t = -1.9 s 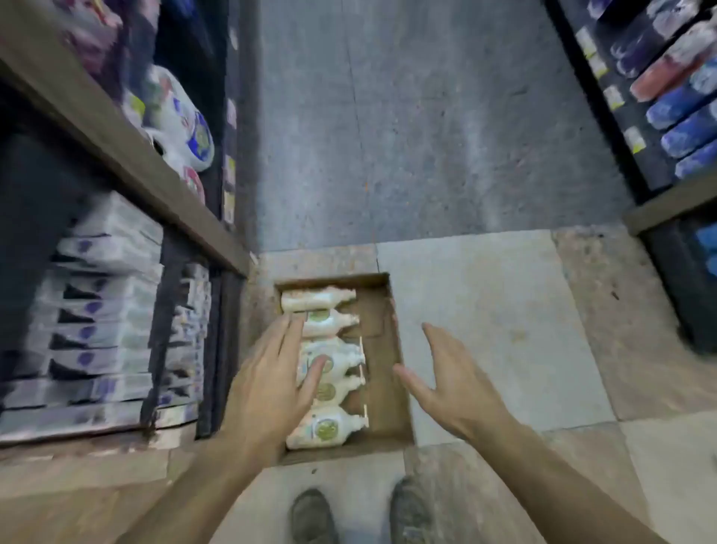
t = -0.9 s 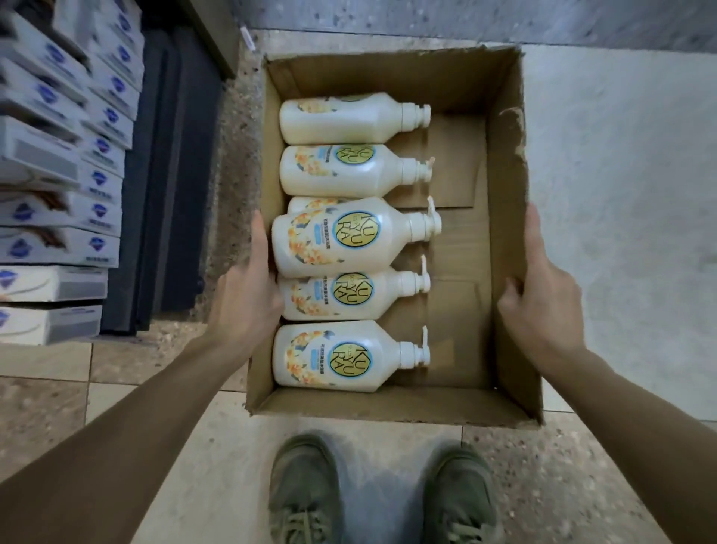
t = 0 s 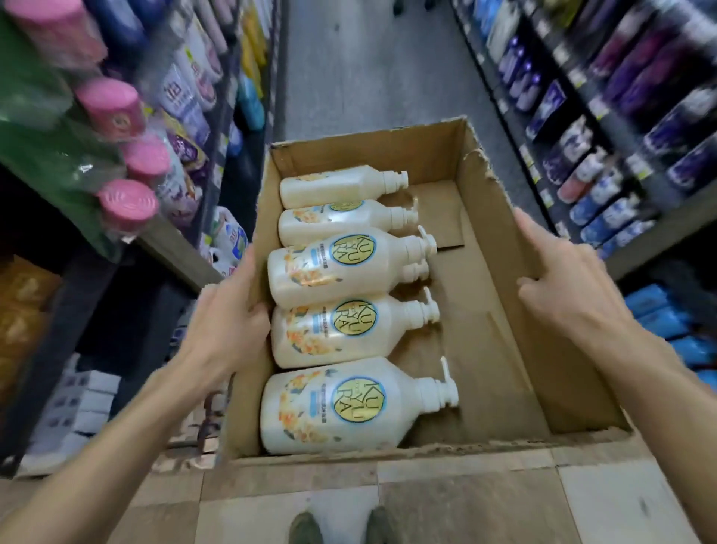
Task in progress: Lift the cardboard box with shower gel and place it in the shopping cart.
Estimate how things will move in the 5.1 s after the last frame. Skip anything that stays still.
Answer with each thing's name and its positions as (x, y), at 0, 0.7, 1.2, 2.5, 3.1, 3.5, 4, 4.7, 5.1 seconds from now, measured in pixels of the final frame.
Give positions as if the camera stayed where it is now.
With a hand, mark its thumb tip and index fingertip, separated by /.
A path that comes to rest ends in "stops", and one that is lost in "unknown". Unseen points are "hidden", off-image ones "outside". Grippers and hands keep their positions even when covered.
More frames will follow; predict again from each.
open cardboard box: (406, 297) outside outside outside outside outside outside outside outside
white shower gel pump bottle: (338, 187) outside outside outside outside outside outside outside outside
white shower gel pump bottle: (341, 221) outside outside outside outside outside outside outside outside
white shower gel pump bottle: (375, 273) outside outside outside outside outside hidden hidden hidden
white shower gel pump bottle: (343, 265) outside outside outside outside outside outside outside outside
white shower gel pump bottle: (345, 330) outside outside outside outside outside outside outside outside
white shower gel pump bottle: (350, 406) outside outside outside outside outside outside outside outside
left hand: (266, 301)/(277, 224) outside outside outside outside outside outside outside outside
right hand: (526, 284)/(513, 201) outside outside outside outside outside outside outside outside

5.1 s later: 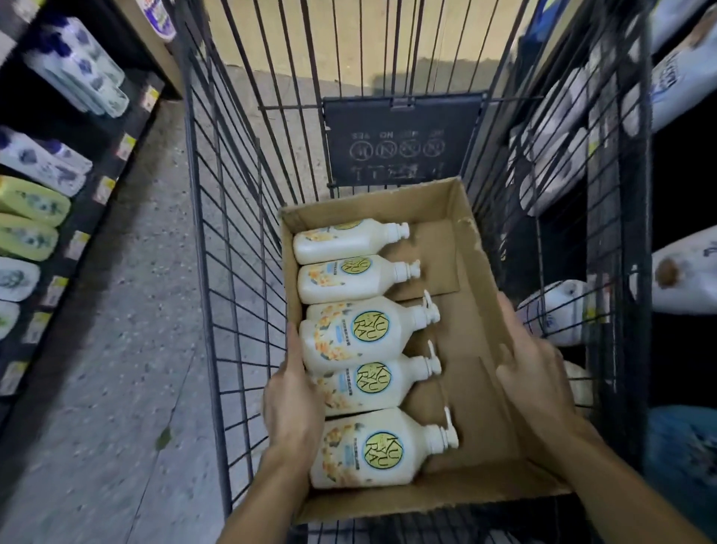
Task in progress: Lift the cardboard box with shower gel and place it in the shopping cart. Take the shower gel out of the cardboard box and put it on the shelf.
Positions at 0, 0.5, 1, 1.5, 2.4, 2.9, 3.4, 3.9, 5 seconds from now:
open cardboard box: (409, 350) (402, 352) (380, 361) stops
white shower gel pump bottle: (345, 240) (347, 250) (327, 260) stops
white shower gel pump bottle: (352, 277) (353, 286) (341, 291) (341, 291) (341, 291) (341, 291) (341, 291) hidden hidden
white shower gel pump bottle: (361, 332) (364, 339) (370, 338) (378, 339) (355, 343) (335, 353) (503, 319) hidden hidden
white shower gel pump bottle: (367, 384) (366, 385) (348, 390) stops
white shower gel pump bottle: (375, 448) (374, 438) (382, 441) (378, 433) (362, 439) (350, 429) outside hidden hidden
left hand: (304, 373)/(288, 315) (305, 385)/(294, 324) (342, 365)/(333, 337) (401, 323)/(402, 306) (371, 360)/(393, 322) (344, 377)/(369, 336) (505, 392)/(595, 271) unknown
right hand: (509, 360)/(509, 289) (485, 354)/(486, 308) (461, 369)/(491, 334) (411, 424)/(432, 434) (383, 412)/(409, 444) (347, 402)/(397, 419) (620, 517)/outside unknown

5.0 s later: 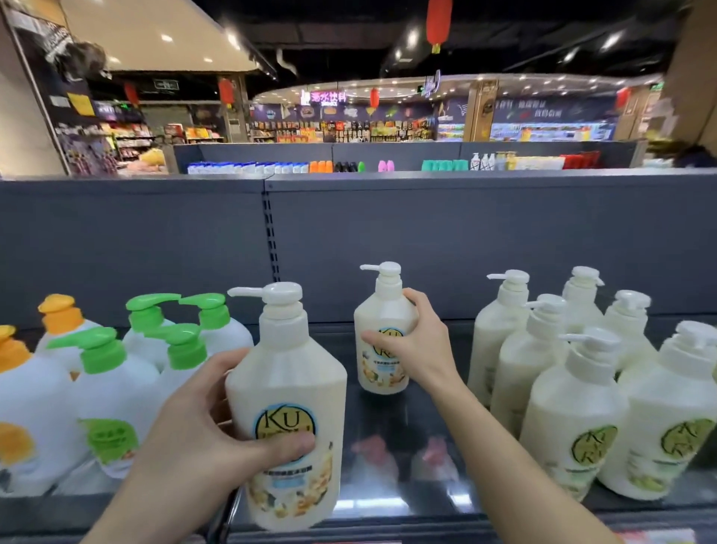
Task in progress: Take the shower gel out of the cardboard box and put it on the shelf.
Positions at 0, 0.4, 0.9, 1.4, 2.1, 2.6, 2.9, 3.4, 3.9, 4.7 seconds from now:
white shower gel pump bottle: (288, 421) (285, 405) (297, 404) (305, 366) (320, 347) (321, 338) stops
left hand: (317, 468)/(287, 368) (303, 454)/(283, 353) (321, 440)/(293, 364) (330, 392)/(296, 334) (347, 363)/(303, 302) (339, 363)/(284, 308) (322, 442)/(274, 379) outside unknown
right hand: (366, 337)/(392, 299) (366, 345)/(389, 301) (364, 345)/(395, 295) (395, 490)/(428, 427) (395, 518)/(427, 432) (396, 518)/(425, 435) (390, 513)/(420, 429) outside unknown

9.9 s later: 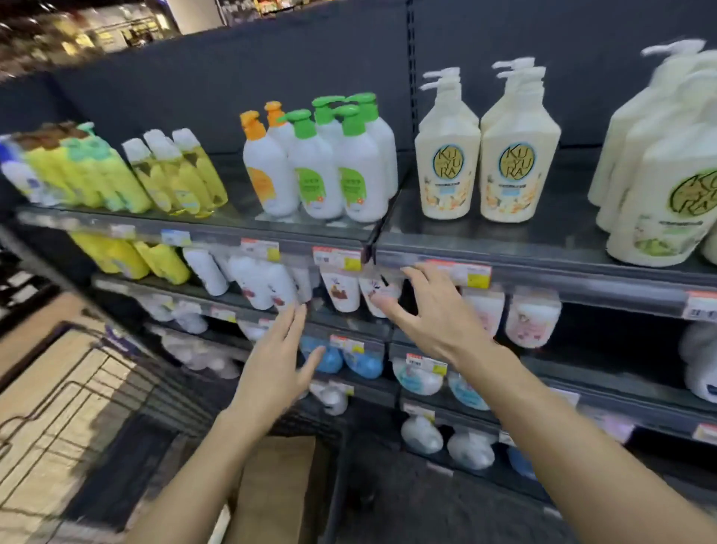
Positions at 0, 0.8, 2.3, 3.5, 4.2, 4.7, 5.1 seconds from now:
white shower gel pump bottle: hidden (138, 487) (217, 459) (420, 166) (443, 176) (448, 172) (443, 176)
white shower gel pump bottle: hidden (159, 526) (269, 461) (515, 184) stops
left hand: (325, 349)/(303, 302) (144, 487)/(138, 468) (243, 465)/(220, 404) (466, 186)/(415, 110) (477, 186)/(426, 127) (480, 180)/(425, 128) (462, 205)/(415, 135)
right hand: (377, 296)/(403, 269) (162, 518)/(194, 517) (253, 460)/(287, 433) (492, 184)/(534, 136) (505, 247)/(540, 250) (510, 254)/(549, 266) (509, 253)/(547, 261)

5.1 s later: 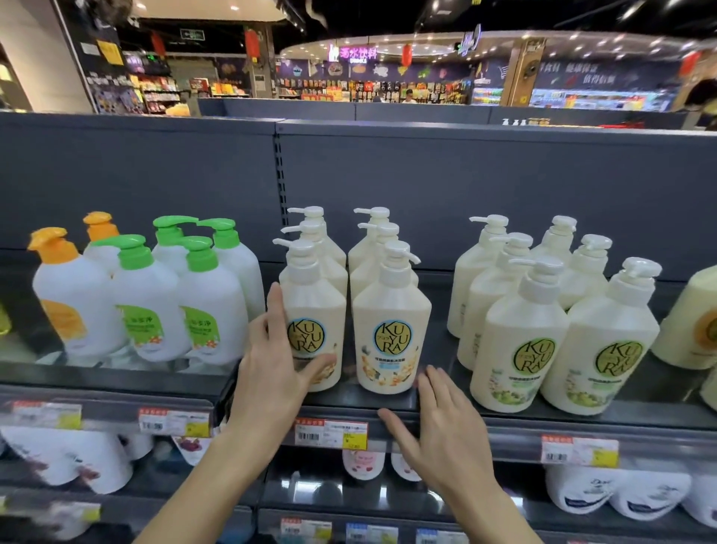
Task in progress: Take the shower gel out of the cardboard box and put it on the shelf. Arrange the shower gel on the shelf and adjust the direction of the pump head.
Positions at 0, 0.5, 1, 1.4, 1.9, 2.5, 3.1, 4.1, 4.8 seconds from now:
left hand: (334, 355)/(275, 280) (321, 398)/(280, 315) (299, 320)/(289, 262) (285, 342)/(282, 261) (304, 332)/(306, 250) (298, 331)/(302, 244) (306, 205)/(308, 141) (310, 240)/(327, 229) (330, 202)/(332, 178)
right hand: (387, 406)/(424, 399) (384, 399)/(411, 378) (359, 285)/(401, 199) (384, 321)/(394, 239) (372, 324)/(392, 235) (384, 321)/(396, 235) (373, 183)/(382, 156) (383, 251)/(362, 225) (368, 203)/(368, 187)

